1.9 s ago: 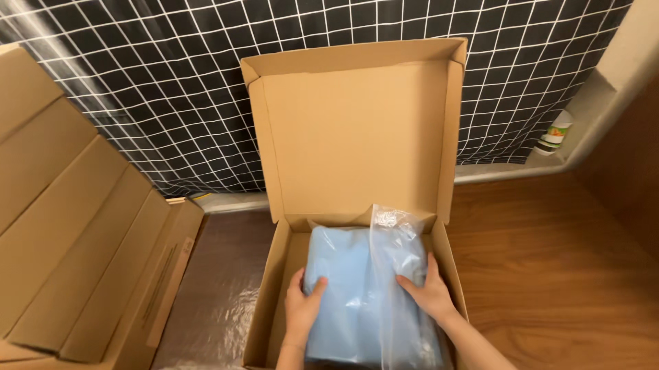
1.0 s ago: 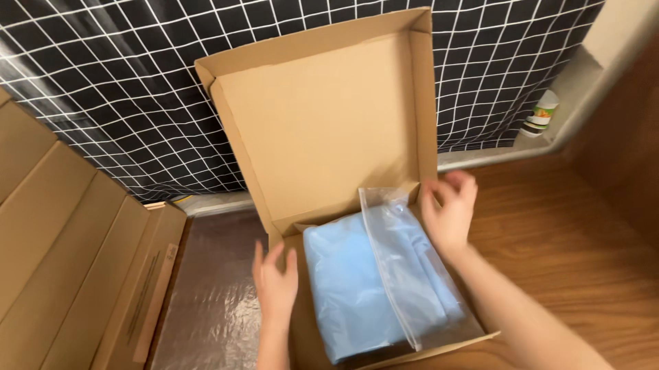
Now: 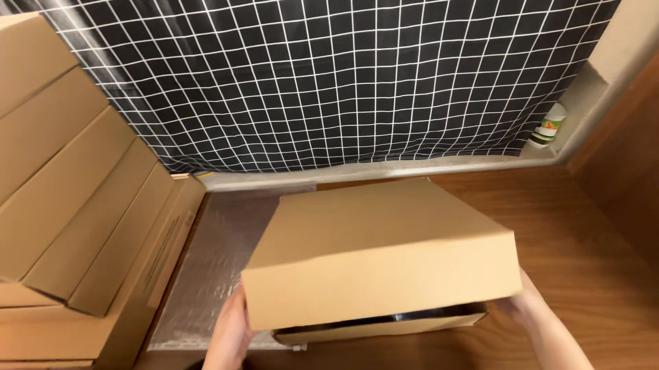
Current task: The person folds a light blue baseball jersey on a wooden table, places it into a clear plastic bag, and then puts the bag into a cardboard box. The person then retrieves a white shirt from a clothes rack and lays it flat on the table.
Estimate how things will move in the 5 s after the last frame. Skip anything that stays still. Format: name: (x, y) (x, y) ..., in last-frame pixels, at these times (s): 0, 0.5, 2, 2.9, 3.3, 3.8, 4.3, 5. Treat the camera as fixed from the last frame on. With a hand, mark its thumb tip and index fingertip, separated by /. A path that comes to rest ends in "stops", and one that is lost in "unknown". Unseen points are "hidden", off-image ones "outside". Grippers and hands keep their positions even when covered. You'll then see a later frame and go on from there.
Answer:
cardboard mailer box: (373, 257) (380, 264) (433, 249) (456, 227) (462, 226) (470, 231) (473, 241) (488, 248)
left hand: (249, 284)/(266, 273) (250, 303)/(277, 321) (278, 291)/(301, 280) (319, 217)/(318, 184) (312, 218)/(324, 192) (307, 218)/(332, 202) (335, 234)/(341, 218) (340, 227)/(349, 193)
right hand: (484, 249)/(474, 253) (501, 257)/(471, 264) (588, 238)/(570, 225) (634, 192)/(624, 193) (652, 181)/(634, 166) outside/(658, 155) (657, 177)/(653, 157) outside/(652, 219)

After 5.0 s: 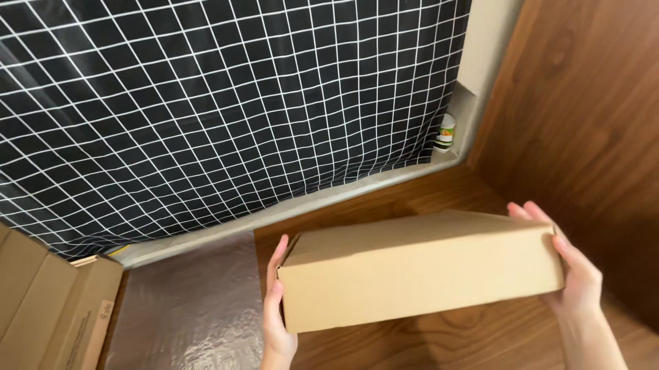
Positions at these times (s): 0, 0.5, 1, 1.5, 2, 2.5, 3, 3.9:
cardboard mailer box: (417, 267) (408, 278) (423, 310) outside outside outside outside outside
left hand: (278, 283)/(282, 243) (312, 308)/(310, 294) (313, 335)/(306, 328) outside outside outside outside outside
right hand: (561, 237)/(529, 206) (504, 295)/(492, 285) (537, 352)/(524, 352) outside unknown

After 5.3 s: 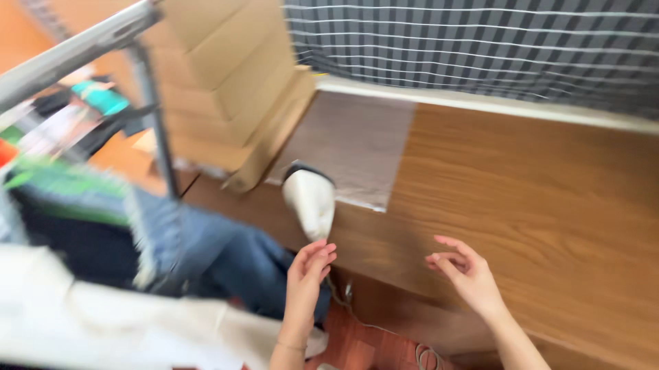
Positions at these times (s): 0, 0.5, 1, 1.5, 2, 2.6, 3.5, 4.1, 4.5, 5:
white collared shirt: (134, 329) (134, 329) (134, 329) (162, 303) (187, 310) (219, 351) outside outside outside (440, 334)
silver wire hanger: hidden hidden outside outside (73, 264) (167, 287) (70, 256) (60, 277) stops
left hand: (322, 255)/(326, 245) outside outside outside outside/(126, 366) outside outside/(180, 367) outside/(180, 361) (224, 366)/(255, 368) outside/(377, 359)
right hand: (436, 258)/(434, 242) (338, 317)/(328, 315) (208, 365)/(189, 366) outside/(11, 256) (80, 275)/(81, 281) (135, 268)/(145, 284) outside (209, 342)/(199, 325) (327, 301)/(314, 317) (488, 282)/(454, 290)

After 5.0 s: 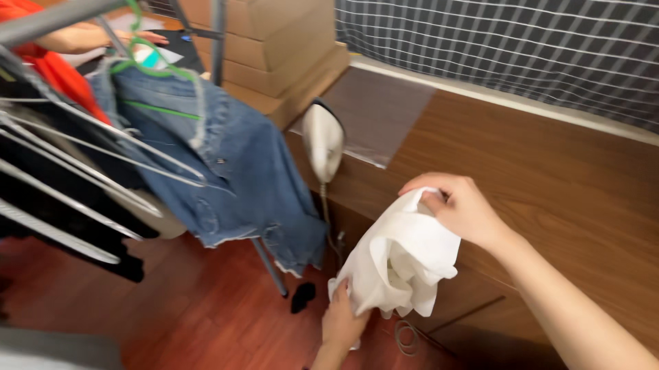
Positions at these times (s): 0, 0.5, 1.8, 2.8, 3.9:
white collared shirt: (402, 262) (429, 303) (521, 159) (507, 134) (505, 156)
left hand: (371, 310)/(348, 284) (344, 226)/(339, 224) (459, 69)/(439, 74) (500, 102)/(476, 90) (458, 159)/(465, 153)
right hand: (432, 194)/(405, 197) (559, 288)/(544, 282) outside (558, 116)/(568, 130) (576, 172)/(578, 169)

